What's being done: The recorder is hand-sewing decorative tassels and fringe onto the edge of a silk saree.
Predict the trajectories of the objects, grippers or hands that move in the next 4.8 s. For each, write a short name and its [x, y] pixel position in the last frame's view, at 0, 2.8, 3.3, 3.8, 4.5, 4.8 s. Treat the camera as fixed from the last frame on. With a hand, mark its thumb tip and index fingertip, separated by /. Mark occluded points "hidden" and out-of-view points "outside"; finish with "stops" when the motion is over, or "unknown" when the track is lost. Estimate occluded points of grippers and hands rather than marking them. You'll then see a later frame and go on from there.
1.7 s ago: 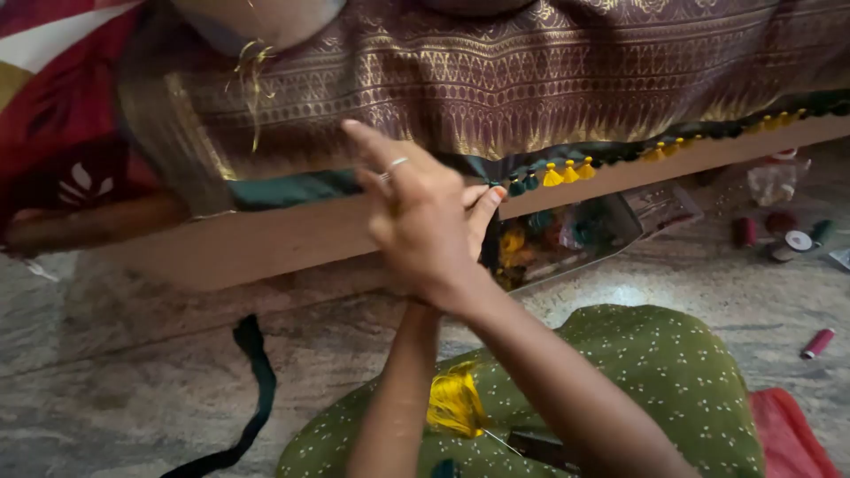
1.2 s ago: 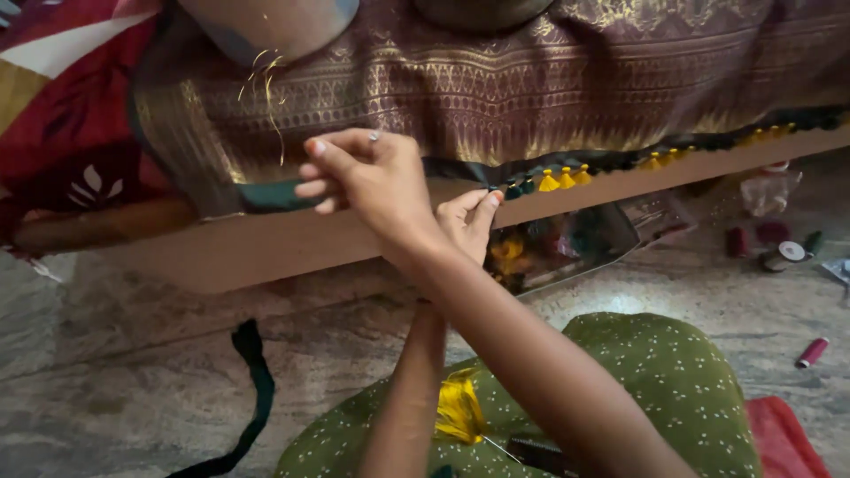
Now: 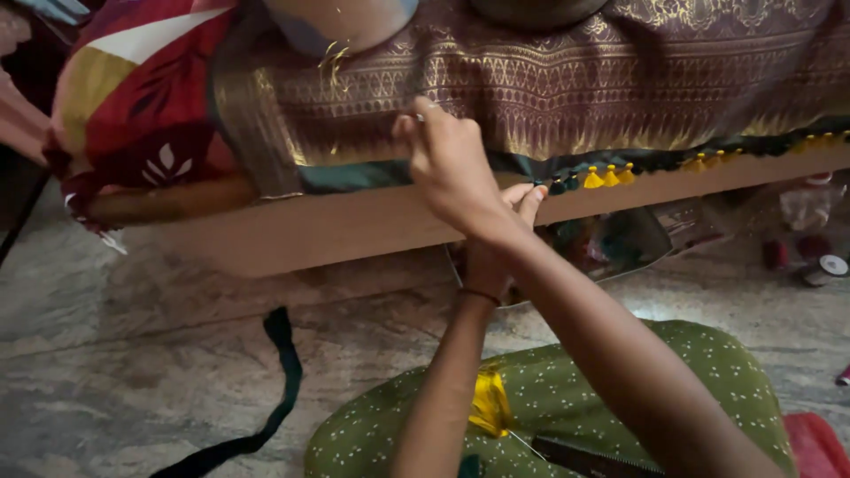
dark green thread bundle: hidden [528, 237] [528, 240] [536, 240] [531, 256] hidden
left hand: [542, 191]/[538, 191] [524, 183]/[519, 187] [531, 184]/[524, 195] [533, 182]/[526, 186] [532, 192]/[527, 194] [522, 198]/[524, 202]

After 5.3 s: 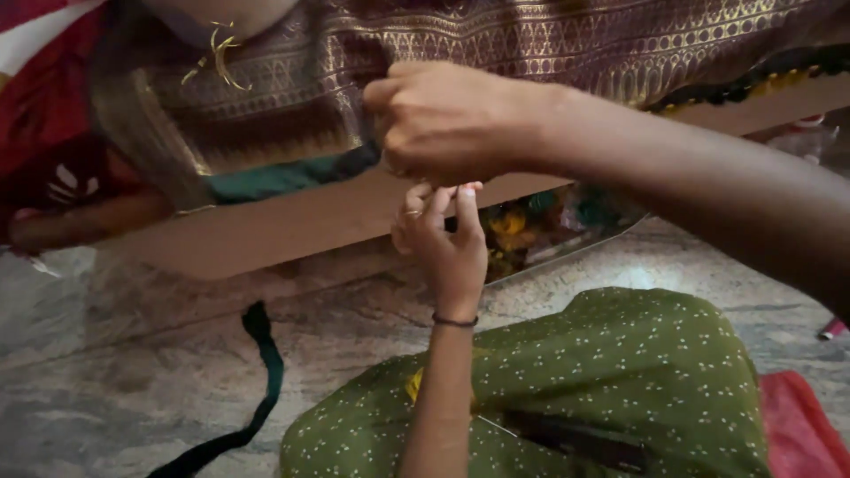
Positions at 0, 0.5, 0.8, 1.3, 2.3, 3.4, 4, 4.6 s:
thin gold thread: hidden hidden hidden [492, 176] hidden [487, 181] [461, 174] [466, 168]
dark green thread bundle: hidden hidden [493, 231] [490, 231] [469, 234] [469, 233] [471, 228] [477, 231]
left hand: [468, 191]/[473, 190] [471, 183]/[469, 181] [478, 180]/[490, 179] [472, 180]/[484, 184] [453, 189]/[467, 187] [454, 188]/[471, 188] [451, 186]/[469, 185] [463, 183]/[473, 183]
right hand: [427, 181]/[436, 155] [490, 161]/[483, 157] [484, 183]/[479, 186] [507, 188]/[502, 184] [472, 191]/[464, 180] [524, 184]/[522, 179] [469, 182]/[468, 173] [504, 147]/[481, 150]

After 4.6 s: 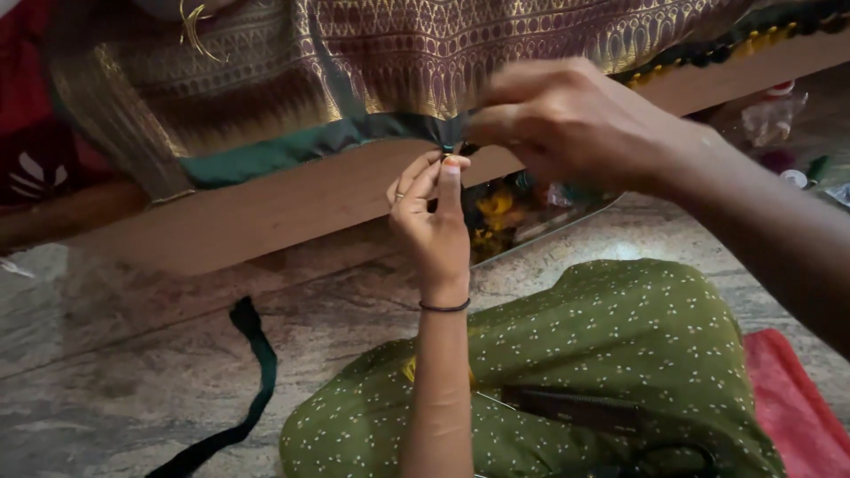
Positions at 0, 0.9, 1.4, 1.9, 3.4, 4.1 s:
thin gold thread: [456, 149] [457, 157] [476, 151] [455, 161] [469, 159] [476, 155]
left hand: [453, 165]/[463, 165] [457, 164]/[463, 165] [460, 150]/[452, 165] [449, 163]/[445, 180] [461, 155]/[464, 150] [466, 162]/[466, 155]
right hand: [495, 125]/[471, 129] [481, 164]/[472, 151] [518, 166]/[497, 153] [465, 159]/[467, 155] [482, 165]/[484, 161] [488, 159]/[489, 151]

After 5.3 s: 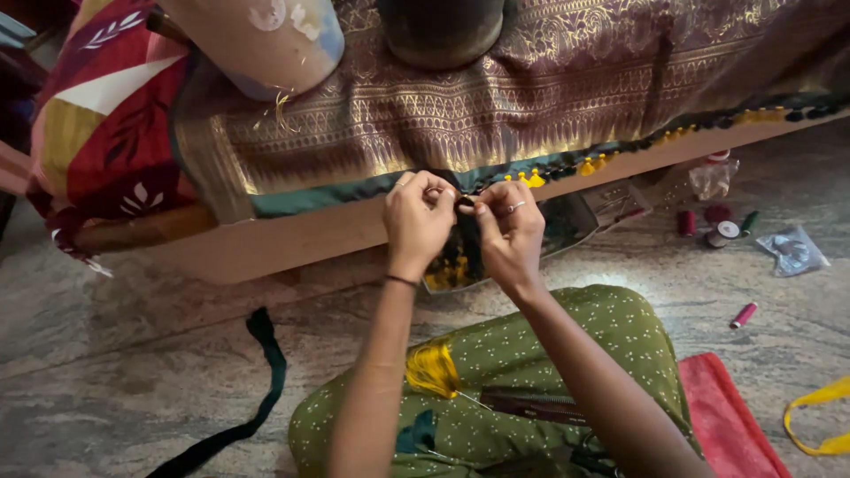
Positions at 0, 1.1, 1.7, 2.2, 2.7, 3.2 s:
thin gold thread: [465, 197] [455, 183] [466, 194] [487, 191] [459, 182] [487, 191]
left hand: [450, 187]/[447, 193] [456, 188]/[451, 186] [457, 191]/[455, 191] [468, 193]/[485, 204] [444, 162]/[444, 192] [467, 204]/[460, 201]
right hand: [479, 201]/[482, 202] [468, 190]/[466, 180] [472, 201]/[474, 195] [506, 183]/[509, 179] [508, 180]/[508, 179] [509, 202]/[510, 201]

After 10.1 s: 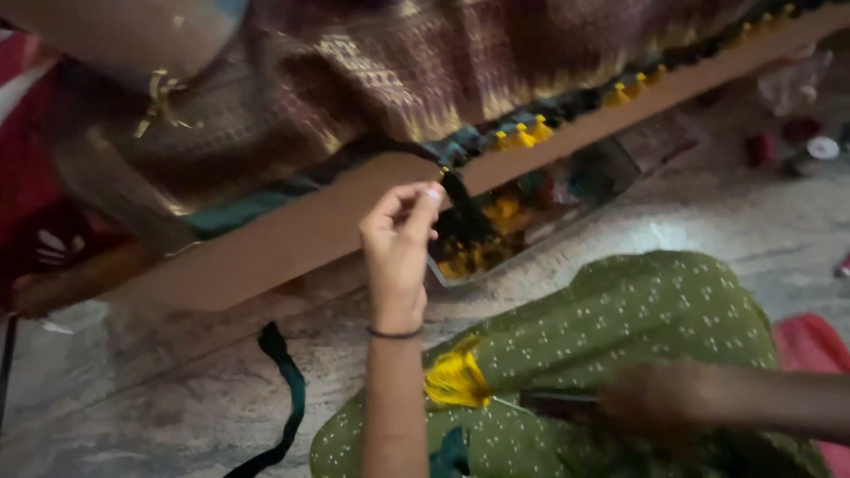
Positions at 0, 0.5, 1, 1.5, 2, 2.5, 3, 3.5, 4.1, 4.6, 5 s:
black-handled scissors: hidden [598, 471] [607, 300] [563, 266] [560, 266] [590, 270] [619, 216] [597, 185] [620, 198] [603, 183] [571, 182]
thin gold thread: [440, 178] [406, 179] [410, 196] [406, 185] [399, 186] hidden hidden hidden hidden hidden hidden
dark green thread bundle: [464, 208] [464, 208] [464, 208] [464, 208] [464, 208] [432, 224] [448, 240] [437, 260] [422, 228] [425, 248] [438, 261]
left hand: [430, 190]/[436, 189] [393, 185]/[398, 186] [399, 194]/[403, 196] [398, 196]/[401, 199] [392, 193]/[395, 198] [420, 178]/[421, 173] [432, 182]/[448, 180] [424, 203]/[446, 204] [417, 201]/[416, 179] [421, 196]/[436, 191] [426, 203]/[447, 200]
right hand: [601, 422]/[606, 408] outside/[647, 476] [638, 364]/[645, 340] [608, 316]/[622, 315] [590, 311]/[612, 317] [642, 316]/[634, 297] [662, 276]/[677, 257] [649, 251]/[653, 214] [666, 269]/[671, 220] [660, 253]/[654, 198] [627, 238]/[618, 189]

